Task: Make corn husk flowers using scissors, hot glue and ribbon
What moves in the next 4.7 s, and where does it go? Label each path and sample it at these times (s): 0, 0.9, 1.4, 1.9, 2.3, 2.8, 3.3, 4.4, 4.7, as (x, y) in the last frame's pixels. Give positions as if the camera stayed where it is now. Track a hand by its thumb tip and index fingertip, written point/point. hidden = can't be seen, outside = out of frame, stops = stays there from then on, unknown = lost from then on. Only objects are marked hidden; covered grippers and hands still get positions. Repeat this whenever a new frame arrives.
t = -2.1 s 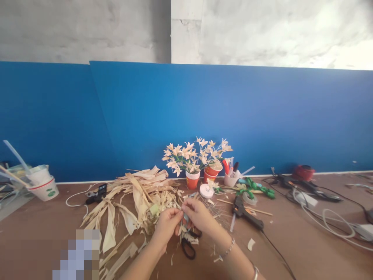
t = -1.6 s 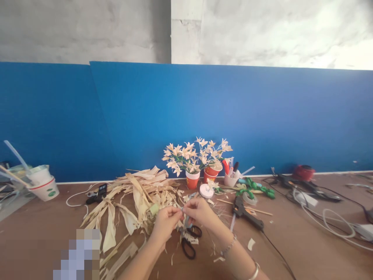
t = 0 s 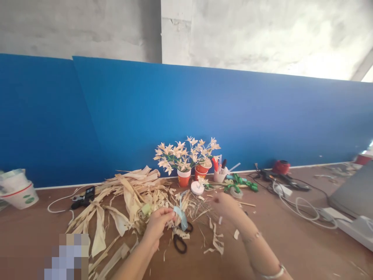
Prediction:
black hot glue gun: hidden (197, 211) (191, 218) (191, 216) (191, 217) (190, 217) (190, 216) (219, 200) (225, 197)
right hand: (214, 205)/(214, 210) (195, 217)/(197, 219) (193, 222)/(195, 225) stops

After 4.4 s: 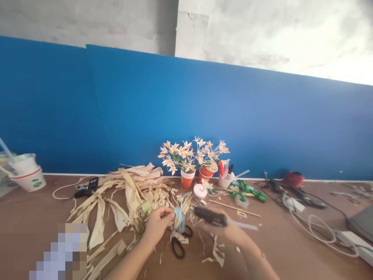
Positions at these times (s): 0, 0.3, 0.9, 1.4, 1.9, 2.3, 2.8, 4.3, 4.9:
black hot glue gun: (224, 208) (230, 205) (221, 208) (232, 192) (230, 214) stops

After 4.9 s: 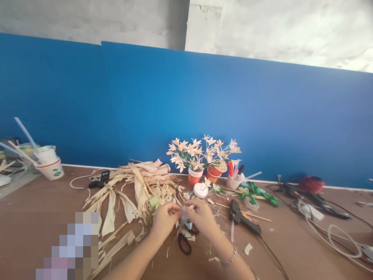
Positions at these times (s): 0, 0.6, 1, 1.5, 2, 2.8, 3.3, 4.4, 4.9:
black-handled scissors: (185, 236) (185, 236) (185, 236) (185, 236) (185, 236) (185, 236) (181, 236) (194, 234) (195, 219)
light blue ribbon: (185, 216) (188, 220) (188, 221) (188, 221) (189, 221) (181, 215) (176, 207) (175, 206) (175, 201)
left hand: (181, 213)/(181, 211) (187, 220)/(185, 216) (188, 222)/(186, 216) (188, 223)/(186, 216) (190, 221)/(188, 217) (176, 202)/(176, 207) (174, 200)/(174, 201) (170, 199)/(170, 194) (171, 198)/(170, 194)
right hand: (185, 208)/(183, 206) (185, 209)/(186, 212) (186, 210)/(186, 212) (186, 211)/(186, 212) (187, 209)/(187, 212) (203, 192)/(196, 190) (192, 243)/(183, 222) (197, 253)/(194, 236) (189, 222)/(188, 224)

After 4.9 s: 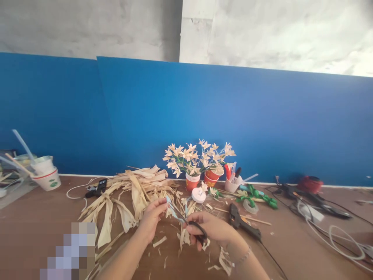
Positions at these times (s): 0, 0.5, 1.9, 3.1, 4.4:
black-handled scissors: (192, 226) (186, 224) (179, 223) stops
right hand: (187, 228)/(186, 231) (179, 229)/(181, 225) (173, 225)/(177, 220) (174, 223)/(178, 219) (172, 221)/(177, 220)

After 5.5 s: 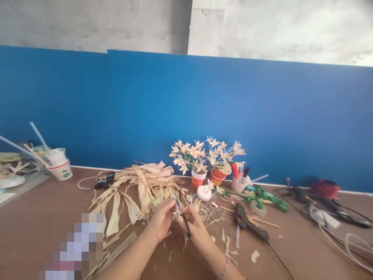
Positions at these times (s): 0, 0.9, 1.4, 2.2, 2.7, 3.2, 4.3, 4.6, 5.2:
black-handled scissors: (184, 219) (184, 220) (182, 219) (183, 217) (192, 219) (193, 237) stops
light blue ribbon: (177, 204) (176, 204) (176, 205) (177, 206) (177, 206) (180, 216) (180, 223) stops
small corn husk flower: (177, 214) (176, 214) (175, 215) (175, 217) hidden hidden (185, 228) stops
left hand: (176, 202)/(175, 203) (175, 200)/(175, 202) (176, 201)/(176, 202) (178, 203)/(179, 204) (175, 198)/(175, 196) (178, 202)/(177, 205) (185, 210)/(184, 214) stops
right hand: (179, 218)/(182, 215) (178, 219)/(182, 217) (178, 219)/(181, 216) (181, 216)/(183, 215) (192, 221)/(194, 215) (192, 225)/(189, 220) (184, 217)/(185, 223) (181, 217)/(183, 223) (183, 221)/(186, 224)

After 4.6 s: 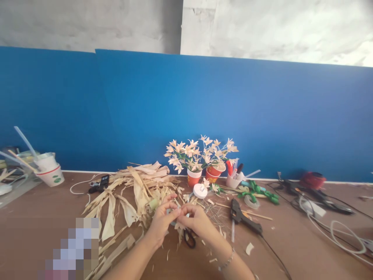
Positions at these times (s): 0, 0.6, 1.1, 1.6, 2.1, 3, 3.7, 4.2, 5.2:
light blue ribbon: (175, 222) (176, 223) (174, 224) (178, 221) (183, 220) (184, 220) (185, 219) (182, 221) (182, 221)
small corn husk flower: (181, 226) (182, 228) (182, 230) (175, 227) hidden hidden hidden hidden (174, 201)
left hand: (180, 210)/(178, 213) (180, 207)/(181, 213) (181, 210)/(180, 217) (176, 205)/(179, 205) (175, 201)/(183, 209) (177, 203)/(184, 209) (178, 202)/(182, 208) (170, 198)/(170, 212) (176, 205)/(175, 208)
right hand: (177, 216)/(180, 221) (180, 219)/(183, 223) (178, 221)/(180, 226) (183, 213)/(179, 213) (198, 201)/(194, 200) (200, 188)/(197, 190) (201, 192)/(203, 190) (189, 196)/(189, 198) (208, 196)/(209, 197)

